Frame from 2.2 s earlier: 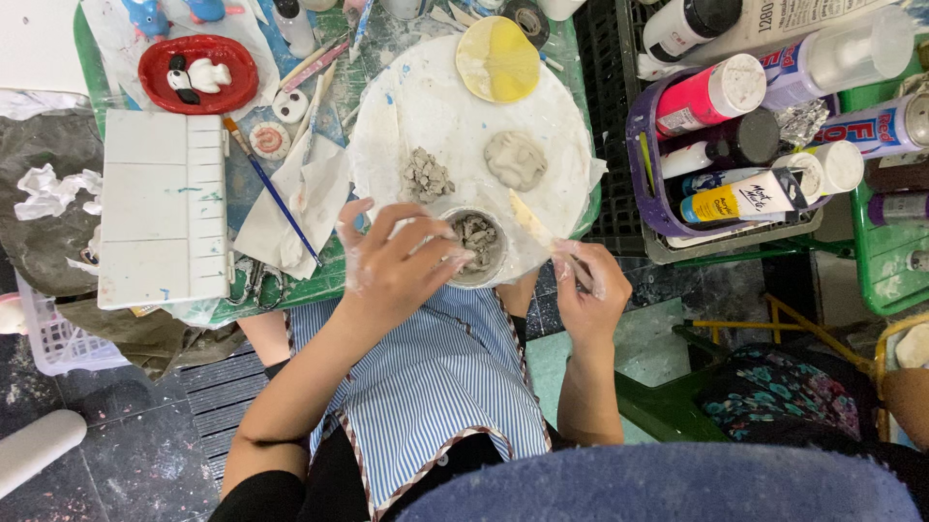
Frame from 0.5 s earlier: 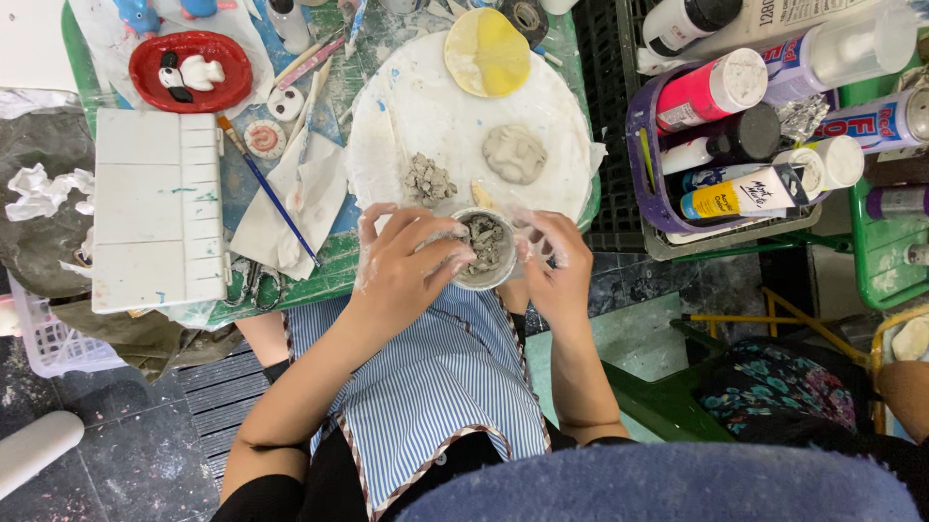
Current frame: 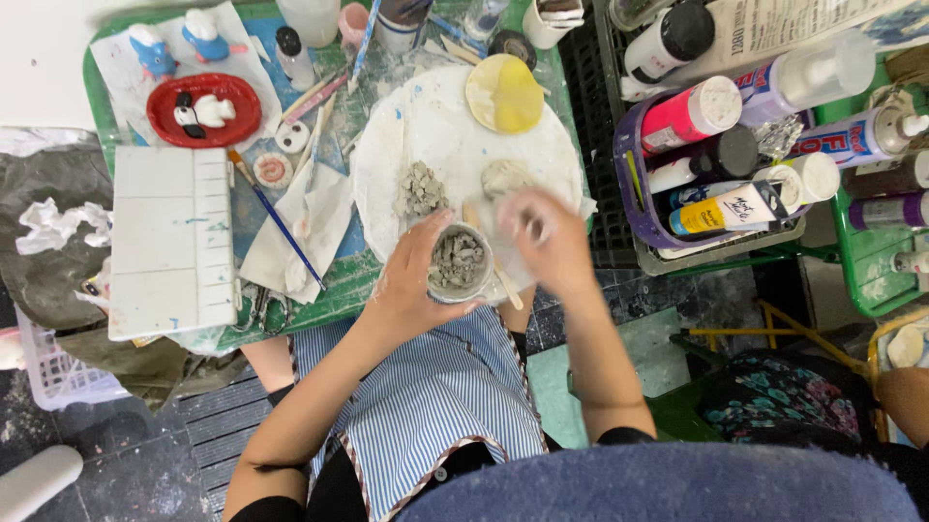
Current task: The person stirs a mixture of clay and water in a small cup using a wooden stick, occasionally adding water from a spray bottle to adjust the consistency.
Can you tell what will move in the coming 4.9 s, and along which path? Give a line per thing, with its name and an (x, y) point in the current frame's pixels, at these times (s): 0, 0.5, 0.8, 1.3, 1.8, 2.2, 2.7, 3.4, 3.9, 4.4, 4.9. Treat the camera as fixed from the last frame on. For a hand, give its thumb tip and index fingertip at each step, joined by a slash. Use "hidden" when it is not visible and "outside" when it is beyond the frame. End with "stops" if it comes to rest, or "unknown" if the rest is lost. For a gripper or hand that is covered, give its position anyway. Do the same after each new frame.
small blue-and-white cup of clay: (457, 262) (452, 246) (442, 244) (441, 246) (445, 248) (447, 249) (447, 247) (449, 246) (449, 246) stops
clear spray bottle with blue nozzle: (485, 15) outside outside (520, 239) (507, 252) (502, 263) (499, 258) (495, 257) (495, 252) (497, 255) (527, 292)
left hand: (480, 306)/(446, 215) (477, 282)/(430, 202) (469, 281)/(413, 203) (465, 276)/(412, 210) (469, 280)/(419, 213) (470, 278)/(418, 215) (469, 278)/(419, 213) (468, 273)/(418, 214) (468, 275)/(420, 216) (471, 292)/(411, 213) (482, 267)/(480, 239)
right hand: (510, 221)/(510, 216) outside outside (502, 248)/(487, 215) (489, 280)/(481, 210) (490, 280)/(466, 235) (497, 286)/(463, 235) (501, 277)/(460, 235) (502, 277)/(465, 233) (498, 281)/(473, 218) (505, 308)/(490, 245)

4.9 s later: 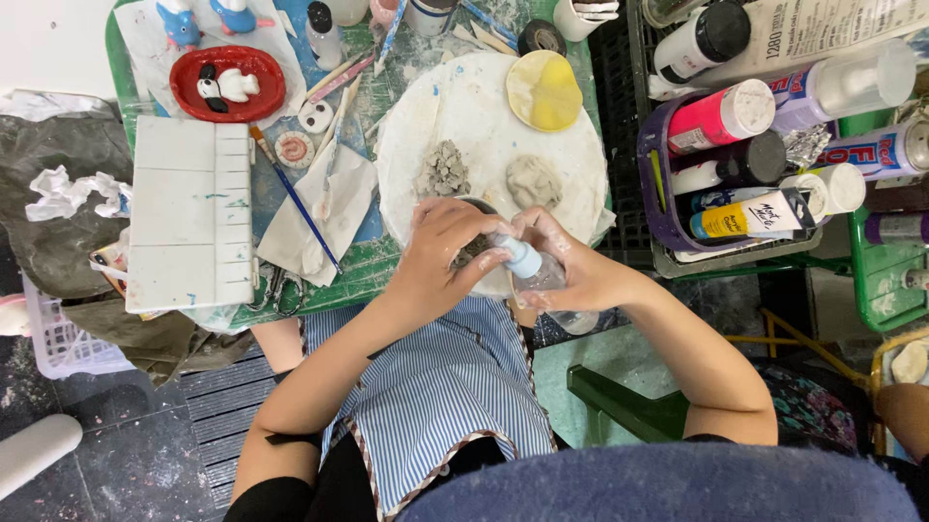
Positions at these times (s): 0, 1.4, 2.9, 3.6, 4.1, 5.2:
clear spray bottle with blue nozzle: (549, 286) (514, 235) stops
left hand: (503, 259)/(502, 230) (492, 280)/(450, 190) (485, 277)/(445, 192) stops
right hand: (523, 300)/(510, 237) (523, 253)/(472, 224) (514, 256)/(474, 223) stops

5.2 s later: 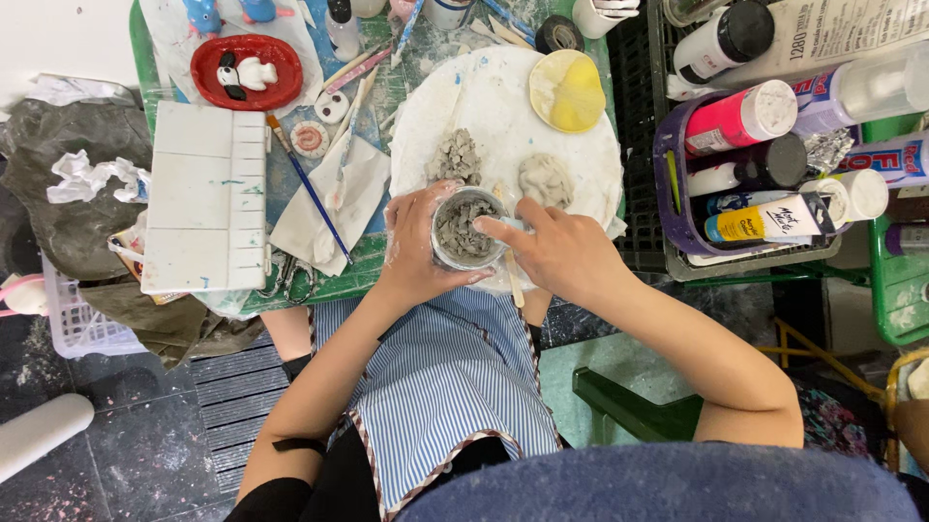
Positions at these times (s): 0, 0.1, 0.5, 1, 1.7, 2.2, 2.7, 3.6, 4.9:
small blue-and-white cup of clay: (469, 228) (468, 228) (467, 227) (468, 227) (446, 254) (450, 266) (451, 256) (462, 264) (458, 265)
clear spray bottle with blue nozzle: (520, 229) (519, 229) (519, 230) (520, 232) (525, 237) (521, 251) (520, 232) stops
left hand: (488, 274)/(449, 187) (488, 275)/(450, 188) (488, 275)/(448, 188) (489, 275)/(448, 188) (452, 306)/(448, 204) (445, 303)/(447, 216) (442, 269)/(464, 212) (443, 294)/(458, 223) (444, 201)/(491, 268)
right hand: (521, 254)/(477, 220) (522, 252)/(478, 220) (520, 254)/(477, 225) (522, 252)/(478, 226) (531, 234)/(463, 235) (527, 255)/(463, 259) (528, 241)/(472, 236) (527, 244)/(471, 238) (516, 236)/(457, 244)

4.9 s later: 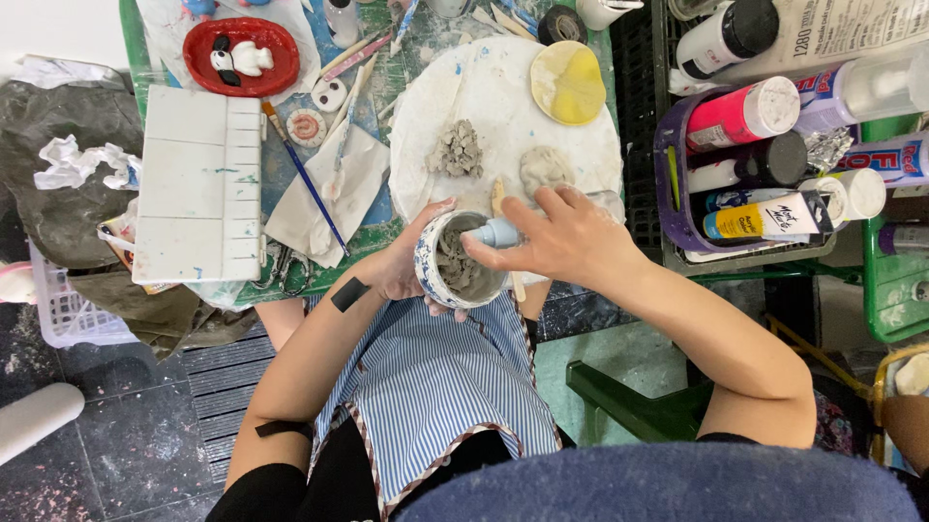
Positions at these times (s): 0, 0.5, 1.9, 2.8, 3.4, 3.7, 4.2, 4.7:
small blue-and-white cup of clay: (459, 260) (459, 267) (450, 233) (461, 238) (486, 250) (491, 254) stops
flat wooden stirring stick: (508, 241) (508, 241) (508, 241) (559, 227) (550, 247) (556, 241) (546, 252) (549, 247)
clear spray bottle with blue nozzle: (523, 231) (520, 225) (526, 77) stops
left hand: (446, 195)/(492, 264) (459, 202)/(496, 277) (469, 276)/(426, 196) (480, 282)/(444, 199) (507, 281)/(466, 220) (509, 279)/(472, 228) (511, 281)/(482, 248) (510, 280)/(472, 238)
right hand: (519, 231)/(460, 239) (505, 232)/(445, 251) (502, 91)/(546, 26) (552, 250)/(557, 227) (556, 289)/(546, 247) (556, 279)/(542, 240) (546, 271)/(544, 291) (541, 262)/(542, 279)

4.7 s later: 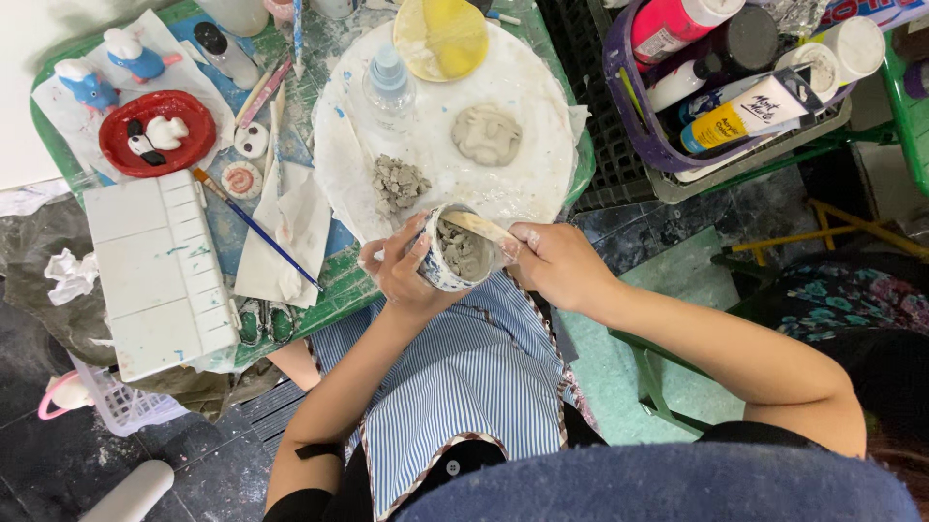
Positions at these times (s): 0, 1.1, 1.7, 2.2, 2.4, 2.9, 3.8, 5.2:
small blue-and-white cup of clay: (457, 248) (416, 246) (415, 240) (416, 243) (406, 249) (390, 273) (371, 264) (394, 256)
flat wooden stirring stick: (488, 231) (440, 218) (451, 212) (439, 212) (433, 214) (414, 235) (418, 249) (453, 259)
left hand: (486, 266)/(427, 239) (454, 276)/(387, 209) (458, 261)/(376, 212) (454, 272)/(381, 209) (436, 285)/(382, 207) (388, 321)/(393, 229) (367, 312)/(368, 212) (424, 292)/(371, 233)
right hand: (505, 241)/(515, 257) (462, 225)/(469, 221) (472, 220)/(492, 227) (458, 219)/(476, 219) (451, 220)/(469, 216) (436, 237)/(452, 233) (460, 257)/(438, 226) (499, 274)/(477, 253)

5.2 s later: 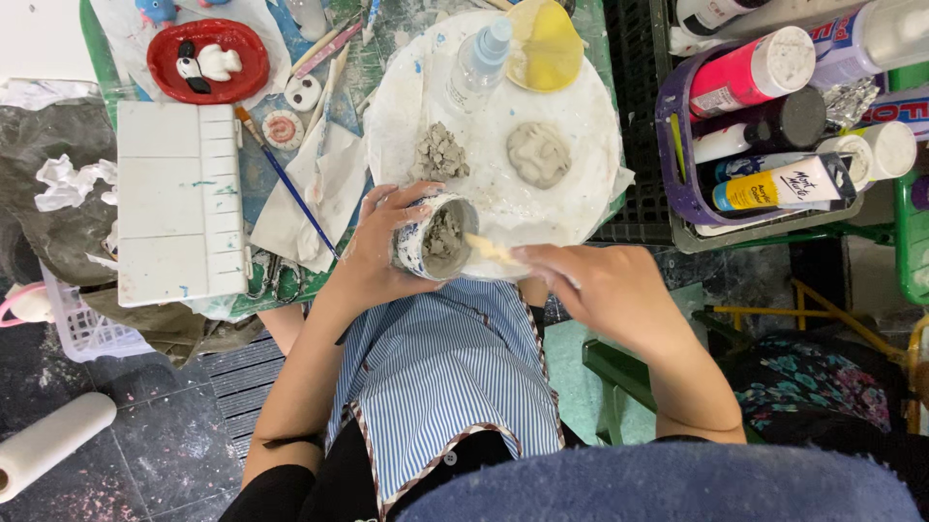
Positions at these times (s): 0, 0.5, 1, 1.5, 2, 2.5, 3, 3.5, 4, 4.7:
small blue-and-white cup of clay: (434, 238) (456, 242) (462, 244) (442, 228) (443, 234) (444, 236) (455, 237) (457, 238) (452, 239) (446, 241)
flat wooden stirring stick: (499, 254) (499, 227) (508, 262) (469, 256) (477, 220) (496, 230) (495, 253) (492, 234) (484, 265) (472, 239)
left hand: (450, 281)/(423, 210) (461, 289)/(462, 208) (466, 290)/(463, 213) (465, 266)/(425, 201) (464, 282)/(424, 198) (459, 283)/(425, 201) (465, 283)/(441, 204) (469, 284)/(445, 207) (466, 284)/(442, 207) (462, 291)/(430, 204)
right hand: (535, 279)/(520, 253) (528, 254)/(507, 227) (533, 256)/(519, 249) (487, 256)/(471, 256) (532, 249)/(508, 224) (543, 256)/(530, 239) (532, 285)/(519, 268) (527, 270)/(524, 249) (510, 274)/(512, 273) (516, 272)/(496, 249)

